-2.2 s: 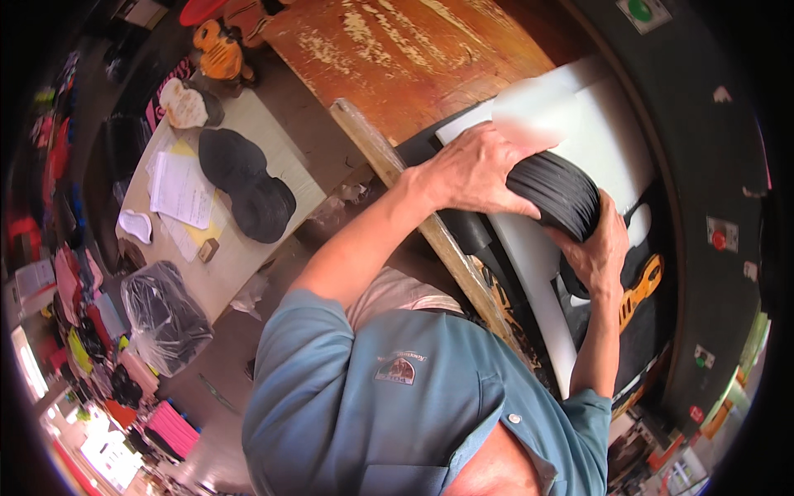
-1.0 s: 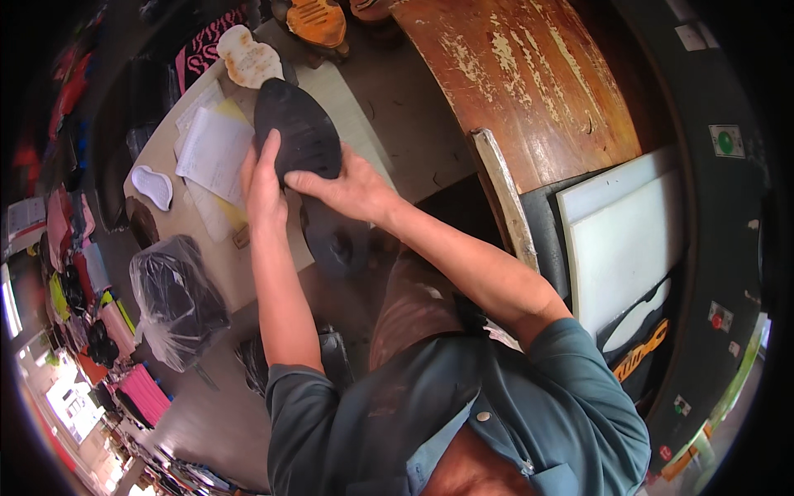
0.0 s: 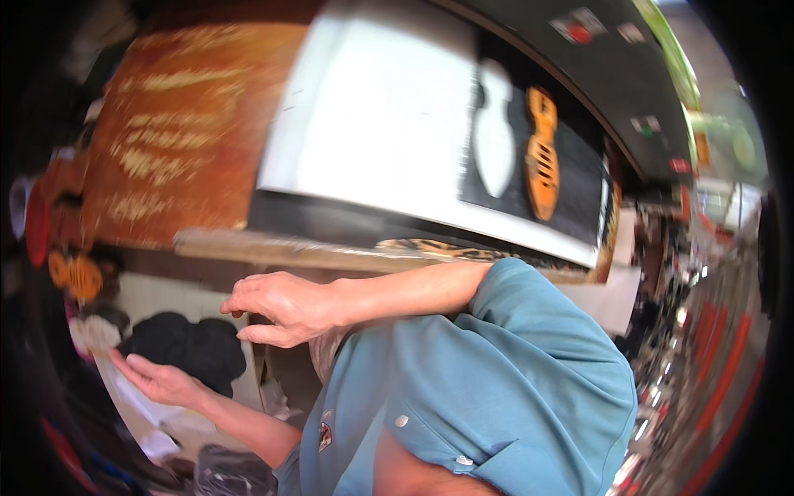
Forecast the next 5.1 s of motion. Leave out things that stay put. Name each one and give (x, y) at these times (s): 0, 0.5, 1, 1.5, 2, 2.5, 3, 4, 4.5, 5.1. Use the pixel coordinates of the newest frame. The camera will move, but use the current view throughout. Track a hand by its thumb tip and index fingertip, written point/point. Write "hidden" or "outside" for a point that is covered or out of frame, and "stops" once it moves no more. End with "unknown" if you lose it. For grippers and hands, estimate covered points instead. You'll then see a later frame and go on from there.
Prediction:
orange sole-shaped cutting die: (541, 151) (536, 144) (533, 139) (531, 141) (532, 160) hidden hidden (522, 139) (566, 157) (569, 164)
black rubber sheet: (546, 161) (559, 167) (539, 174) (530, 171) (530, 180) stops
sliding press table with white cutting board: (391, 136) (391, 136) (391, 136) (391, 136) (494, 194) (491, 204) (494, 213) (482, 189) stops
black slotted rubber sole: hidden hidden hidden hidden hidden hidden hidden hidden (613, 166) (394, 88)
left hand: (132, 355)/(115, 350) (493, 173)/(497, 149) (488, 185)/(495, 159) (490, 187)/(498, 165) (485, 250)/(488, 252) (474, 227)/(461, 234) (472, 223)/(458, 230) (499, 141)/(506, 125) (552, 190)/(541, 161) (320, 120)/(315, 118)
right hand: (249, 336)/(229, 309) (508, 185)/(545, 153) (512, 186)/(531, 149) (507, 185)/(530, 152) (553, 192)/(556, 184) (607, 224)/(601, 226) (545, 247)/(546, 250) (503, 176)/(525, 139) (575, 184)/(563, 151) (584, 185)/(564, 151)

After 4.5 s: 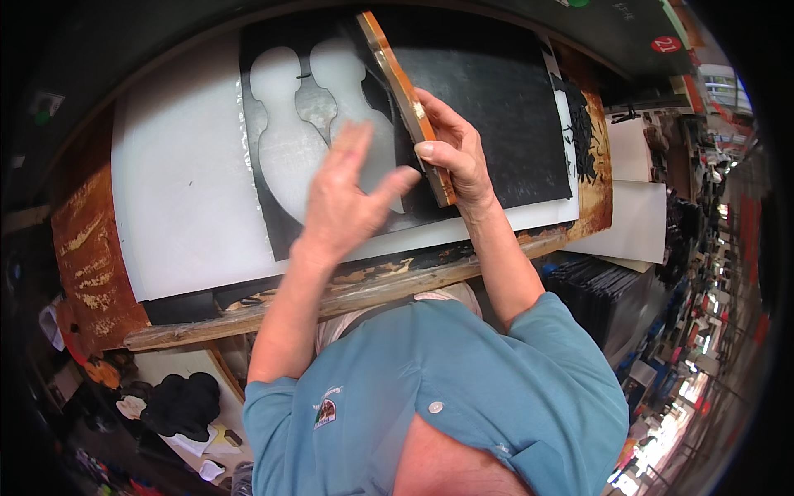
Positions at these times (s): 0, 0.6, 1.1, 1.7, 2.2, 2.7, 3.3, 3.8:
orange sole-shaped cutting die: (404, 105) (416, 112) (429, 108) (435, 106) (426, 112) (427, 138) hidden hidden
sliding press table with white cutting board: (341, 174) (341, 174) (341, 174) (341, 174) (341, 174) (391, 190) (428, 201) (431, 213)
black slotted rubber sole: (392, 112) (152, 191) (103, 216) (120, 239) stops
small black oval rubber scrap: hidden hidden hidden (361, 62) (367, 150) (561, 174) hidden hidden
left hand: (396, 170)/(369, 131) (145, 235)/(148, 229) (127, 223)/(118, 215) (378, 74)/(370, 65) (344, 150)/(345, 148) (415, 273)/(423, 263) (395, 248)/(388, 251) (398, 246)/(385, 249)
right hand: (423, 147)/(411, 94) (440, 140)/(415, 91) (422, 172)/(433, 117) (421, 173)/(436, 114) (411, 171)/(431, 117) (550, 166)/(554, 156) (589, 170)/(583, 170) (503, 212)/(503, 214)

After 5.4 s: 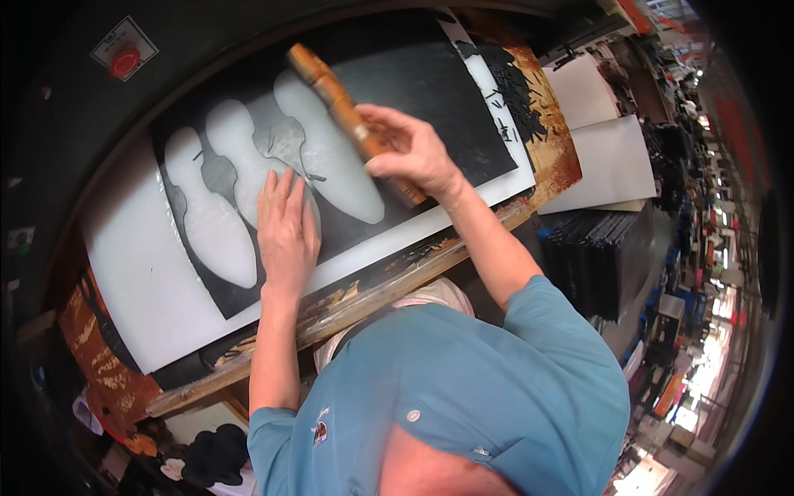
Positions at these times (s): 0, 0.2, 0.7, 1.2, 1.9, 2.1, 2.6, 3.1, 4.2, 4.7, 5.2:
orange sole-shaped cutting die: (351, 119) (368, 116) (371, 115) (387, 109) (350, 123) (349, 126) (357, 112) (360, 135) hidden hidden (351, 163)
black rubber sheet: (333, 167) (326, 160) (326, 160) (326, 160) (309, 172) (309, 171) (318, 176) stops
sliding press table with white cutting board: (316, 205) (316, 205) (316, 205) (316, 205) (316, 205) (316, 205) (316, 205) (368, 218) (413, 259) (406, 251) (364, 245)
black slotted rubber sole: hidden (356, 127) (216, 197) (105, 299) (107, 323) stops
left hand: (310, 205)/(300, 173) (385, 196)/(362, 158) (198, 258)/(209, 246) (116, 352)/(114, 347) (314, 228)/(288, 177) (328, 235)/(303, 183) (361, 225)/(333, 180) (340, 287)/(343, 282) (337, 271)/(323, 285) (330, 265)/(314, 279) (335, 280)/(326, 297)
right hand: (364, 168)/(353, 113) (388, 143)/(364, 102) (400, 138)/(373, 101) (421, 139)/(400, 99) (346, 192)/(352, 137) (348, 194)/(350, 139) (358, 176)/(359, 122) (411, 186)/(411, 169) (457, 212)/(461, 215) (453, 211)/(454, 211) (455, 204)/(451, 202)

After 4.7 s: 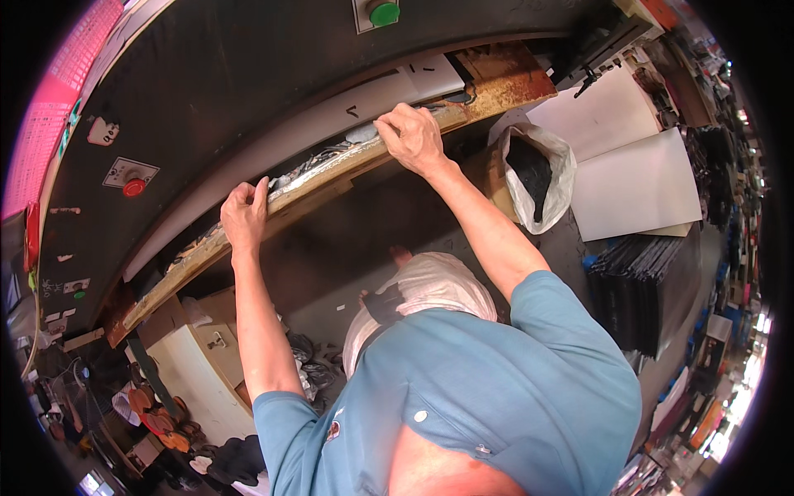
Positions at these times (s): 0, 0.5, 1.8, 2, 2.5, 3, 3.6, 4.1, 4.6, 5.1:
orange sole-shaped cutting die: hidden (280, 91) (307, 48) (309, 45) (305, 47) (300, 50) (310, 47) stops
sliding press table with white cutting board: (316, 155) (300, 171) (285, 163) stops
black slotted rubber sole: hidden hidden (272, 54) (245, 60) (240, 82) (236, 52) (242, 59) (209, 141) (206, 143) (201, 141)
left hand: (264, 181)/(253, 197) (269, 198)/(260, 213) (286, 93)/(291, 87) (248, 114)/(253, 110) (218, 143)/(223, 138) (251, 79)/(249, 82) (248, 89)/(259, 98) (207, 175)/(218, 175) (221, 169)/(223, 164) (220, 158)/(225, 148)
right hand: (379, 125)/(383, 127) (375, 113)/(376, 116) (312, 53)/(314, 44) (317, 49)/(315, 42) (317, 57)/(315, 48) (303, 61)/(310, 50) (311, 88)/(314, 53) (310, 85)/(313, 53) (224, 144)/(221, 120) (222, 133)/(223, 124)

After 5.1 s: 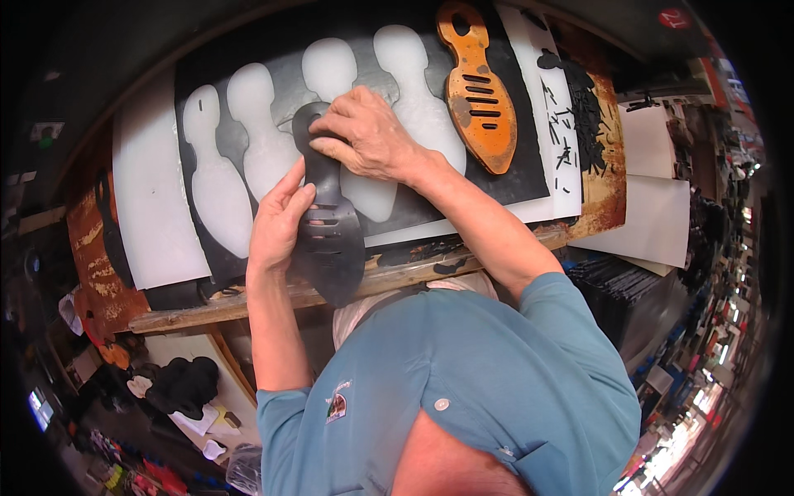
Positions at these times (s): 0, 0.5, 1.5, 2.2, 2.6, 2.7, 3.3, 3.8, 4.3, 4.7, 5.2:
orange sole-shaped cutting die: (478, 92) (478, 92) (478, 92) (473, 79) (485, 92) (484, 92) (482, 98) (486, 150) hidden hidden hidden
black rubber sheet: (360, 136) (360, 136) (360, 136) (357, 142) (353, 145) (355, 146) (356, 156) stops
sliding press table with white cutting board: (347, 167) (347, 167) (347, 167) (347, 167) (347, 167) (347, 167) (364, 175) (374, 191) (396, 189) (406, 188) (408, 191)
black slotted rubber sole: (328, 211) (319, 213) (114, 236) (114, 218) stops
left hand: (308, 186)/(305, 158) (303, 184)/(293, 161) (113, 212)/(110, 208) (436, 177)/(429, 128) (418, 178)/(409, 130) (420, 177)/(410, 129) (409, 235)/(414, 221) (416, 255)/(411, 258) (410, 243)/(399, 249) (409, 237)/(392, 239) (407, 242)/(395, 247)
right hand: (316, 148)/(316, 131) (321, 151)/(315, 125) (578, 77)/(572, 84) (458, 146)/(491, 89) (471, 159)/(494, 109) (472, 160)/(492, 110) (465, 153)/(485, 102) (465, 159)/(491, 127) (575, 190)/(575, 191) (500, 211)/(503, 217) (497, 218)/(501, 221)

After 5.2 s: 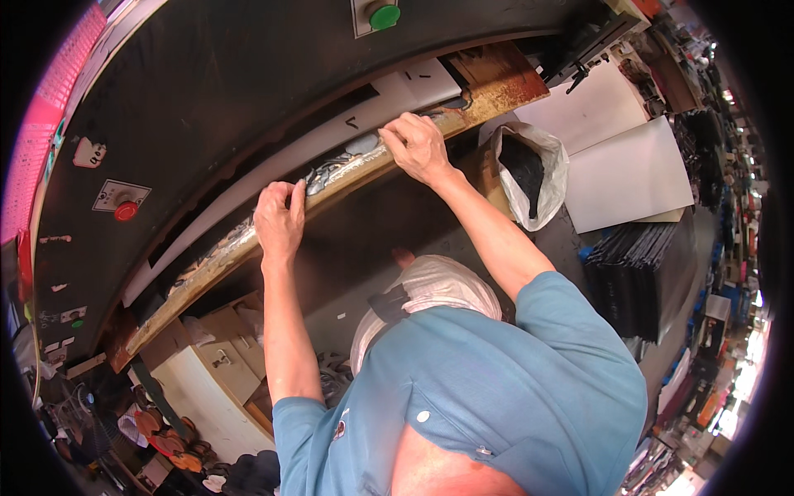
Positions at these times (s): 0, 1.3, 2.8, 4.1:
orange sole-shaped cutting die: hidden (362, 117) (393, 109) (393, 97)
sliding press table with white cutting board: (316, 161) (284, 224) stops
black slotted rubber sole: hidden (327, 128) (257, 182) (260, 178)
left hand: (300, 185)/(292, 195) (326, 163)/(306, 144) (249, 216)/(256, 210) (250, 209)/(243, 194)
right hand: (383, 133)/(389, 135) (342, 128)/(339, 104) (365, 119)/(391, 81) (371, 140)/(399, 91)

